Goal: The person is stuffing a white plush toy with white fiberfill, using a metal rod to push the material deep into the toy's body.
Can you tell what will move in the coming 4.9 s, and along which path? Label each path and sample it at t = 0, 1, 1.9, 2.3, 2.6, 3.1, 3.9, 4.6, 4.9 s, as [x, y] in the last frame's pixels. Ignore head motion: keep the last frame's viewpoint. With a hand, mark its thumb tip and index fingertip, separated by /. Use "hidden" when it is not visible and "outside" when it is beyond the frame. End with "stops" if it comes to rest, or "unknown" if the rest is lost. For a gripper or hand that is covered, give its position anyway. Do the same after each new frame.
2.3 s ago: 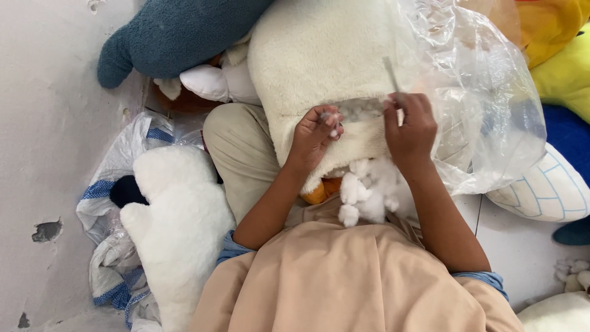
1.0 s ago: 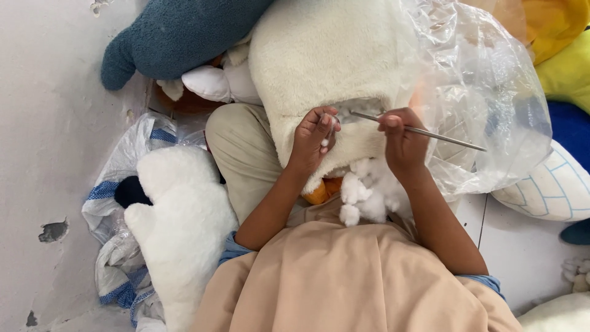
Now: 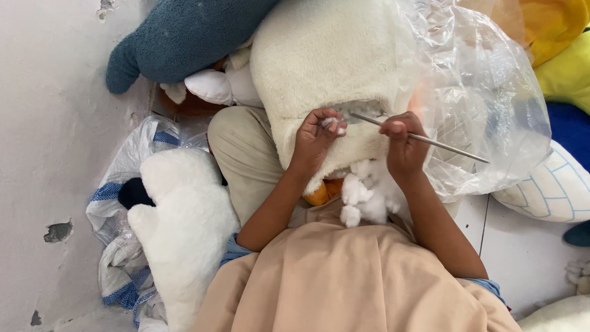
thin metal rod: [419, 137] [401, 138] [396, 140] [423, 119] [380, 102] [350, 106] [396, 127] [393, 130] [403, 133]
left hand: [334, 123]/[331, 113] [336, 126]/[329, 117] [336, 125]/[328, 119] [338, 127]/[330, 121] [342, 129]/[336, 122] [328, 124]/[315, 115] [329, 124]/[324, 119] [345, 125]/[344, 120] [346, 124]/[347, 120]
right hand: [396, 123]/[383, 128] [378, 124]/[372, 127] [373, 127]/[366, 128] [425, 105]/[402, 120] [354, 128]/[358, 125] [346, 120]/[349, 118] [367, 119]/[367, 118] [369, 121]/[365, 124] [382, 122]/[381, 125]

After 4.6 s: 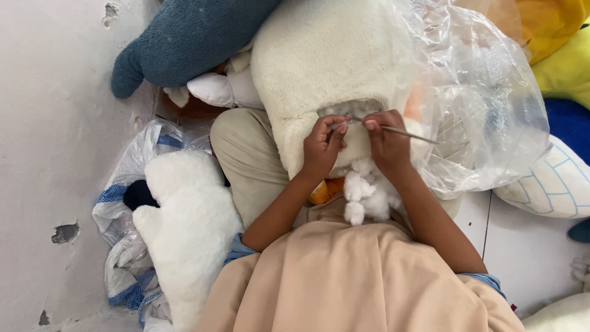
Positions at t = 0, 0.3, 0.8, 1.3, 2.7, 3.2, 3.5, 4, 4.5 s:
thin metal rod: [392, 129] [402, 132] [405, 127] [399, 125] [375, 89] [461, 104] [449, 116] [415, 123] [418, 124]
left hand: [344, 125]/[343, 121] [346, 124]/[347, 120] [344, 124]/[341, 114] [340, 126]/[338, 110] [334, 126]/[334, 123] [336, 126]/[338, 123] stops
right hand: [368, 120]/[364, 124] [380, 122]/[380, 124] [383, 115]/[380, 115] [393, 118]/[381, 121] [366, 104]/[374, 107] [443, 106]/[424, 112] [421, 108]/[410, 111] [388, 105]/[387, 103] [391, 106]/[389, 106]

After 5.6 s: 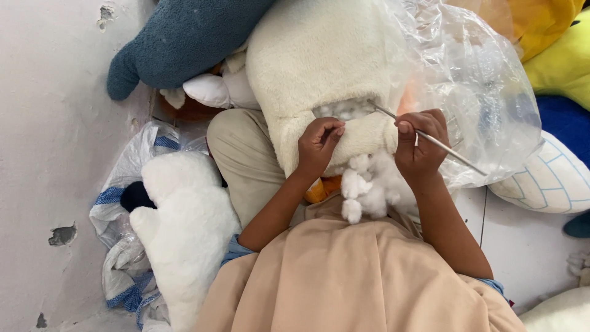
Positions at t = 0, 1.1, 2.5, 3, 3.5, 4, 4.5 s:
thin metal rod: [428, 137] [399, 132] [358, 99] [361, 105] [339, 85] [398, 106] [388, 164]
cream plush toy with open seam: [329, 79] [330, 68] [329, 73] [329, 69] [330, 73] [320, 92] [321, 97]
large clump of white fiberfill: [373, 187] [373, 187] [373, 187] [373, 187] [373, 187] [373, 187] [373, 173]
left hand: [341, 127]/[343, 123] [349, 57]/[357, 31] [366, 136]/[352, 109] [359, 136]/[351, 100] [371, 142]/[347, 106] [354, 146]/[346, 112] [364, 205]/[357, 156]
right hand: [401, 122]/[396, 121] [380, 118]/[379, 114] [353, 110]/[362, 119] [360, 115]/[358, 106] [339, 100]/[343, 104] [385, 117]/[375, 115] [386, 186]/[404, 156]

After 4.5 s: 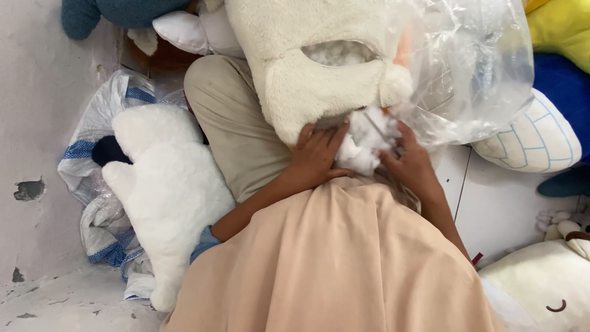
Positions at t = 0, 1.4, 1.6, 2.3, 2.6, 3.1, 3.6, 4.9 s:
thin metal rod: [380, 132] hidden [373, 125] [368, 154] [364, 148] [358, 137] [364, 122] [465, 72]
large clump of white fiberfill: [367, 141] [347, 142] [345, 143] [349, 142] [344, 150] [340, 156] stops
small tuft of white fiberfill: hidden hidden hidden hidden hidden hidden [328, 125] [294, 114]
left hand: [352, 174]/[349, 123] [336, 170]/[329, 126] [338, 172]/[328, 129] [344, 182]/[327, 113] [336, 145]/[338, 122] [343, 133]/[337, 115] [338, 125]/[338, 116] [295, 109]/[300, 106]
right hand: [376, 155]/[396, 123] [404, 124]/[404, 106] [375, 140]/[377, 121] [381, 132]/[375, 121] [357, 143]/[361, 121] [347, 134]/[351, 116] [352, 117]/[352, 116] [458, 64]/[428, 56]

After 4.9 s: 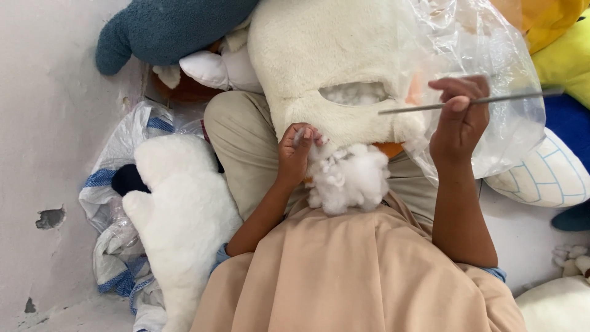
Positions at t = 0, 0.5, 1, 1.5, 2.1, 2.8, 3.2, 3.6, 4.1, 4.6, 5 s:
thin metal rod: [468, 102] [423, 94] [426, 111] [422, 127] [421, 117] [413, 120] [416, 117] [403, 127] [400, 105] [398, 84] [376, 85]
small tuft of white fiberfill: [308, 138] [309, 139] [310, 139] [309, 140] [309, 139] [309, 140] [307, 140] [312, 140] [329, 131] [328, 134] [325, 136]
left hand: [309, 134]/[314, 131] [312, 130]/[318, 133] [311, 131]/[317, 133] [311, 131]/[317, 134] [311, 131]/[317, 133] [309, 132]/[314, 133] [307, 131]/[311, 133] [304, 119]/[310, 121] [317, 112]/[325, 112] [319, 113]/[327, 113] [317, 118]/[324, 119]
right hand: [461, 96]/[433, 88] [406, 85]/[402, 88] [411, 104]/[402, 104] [406, 115]/[402, 114] [404, 104]/[401, 102] [391, 108]/[388, 107] [399, 102]/[396, 103] [391, 118]/[388, 115] [457, 127]/[435, 116] [385, 95]/[385, 94] [376, 98]/[372, 89]

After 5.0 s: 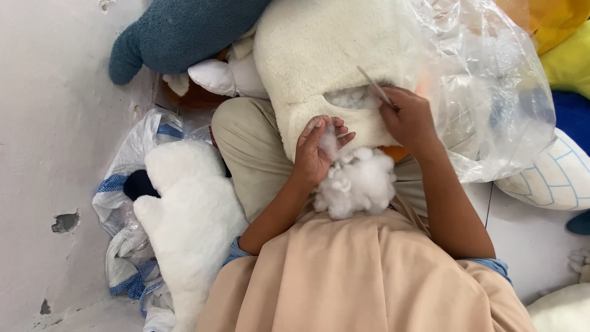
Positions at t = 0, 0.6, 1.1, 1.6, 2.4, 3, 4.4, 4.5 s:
thin metal rod: [377, 89] [451, 105] [429, 104] [431, 104] [429, 111] [413, 117] [371, 112] [377, 108]
small tuft of white fiberfill: [328, 139] [328, 141] [328, 141] [327, 141] [326, 132] [327, 131] [346, 137] [349, 136]
left hand: [320, 121]/[327, 122] [319, 122]/[328, 121] [319, 122]/[329, 122] [318, 123]/[328, 123] [327, 140]/[330, 105] [328, 128]/[330, 117] [347, 134]/[351, 135] [347, 136]/[351, 137]
right hand: [378, 101]/[373, 93] [435, 96]/[420, 100] [410, 96]/[403, 97] [408, 94]/[400, 97] [414, 102]/[403, 103] [396, 108]/[391, 108] [358, 124]/[360, 123] [364, 117]/[365, 119]

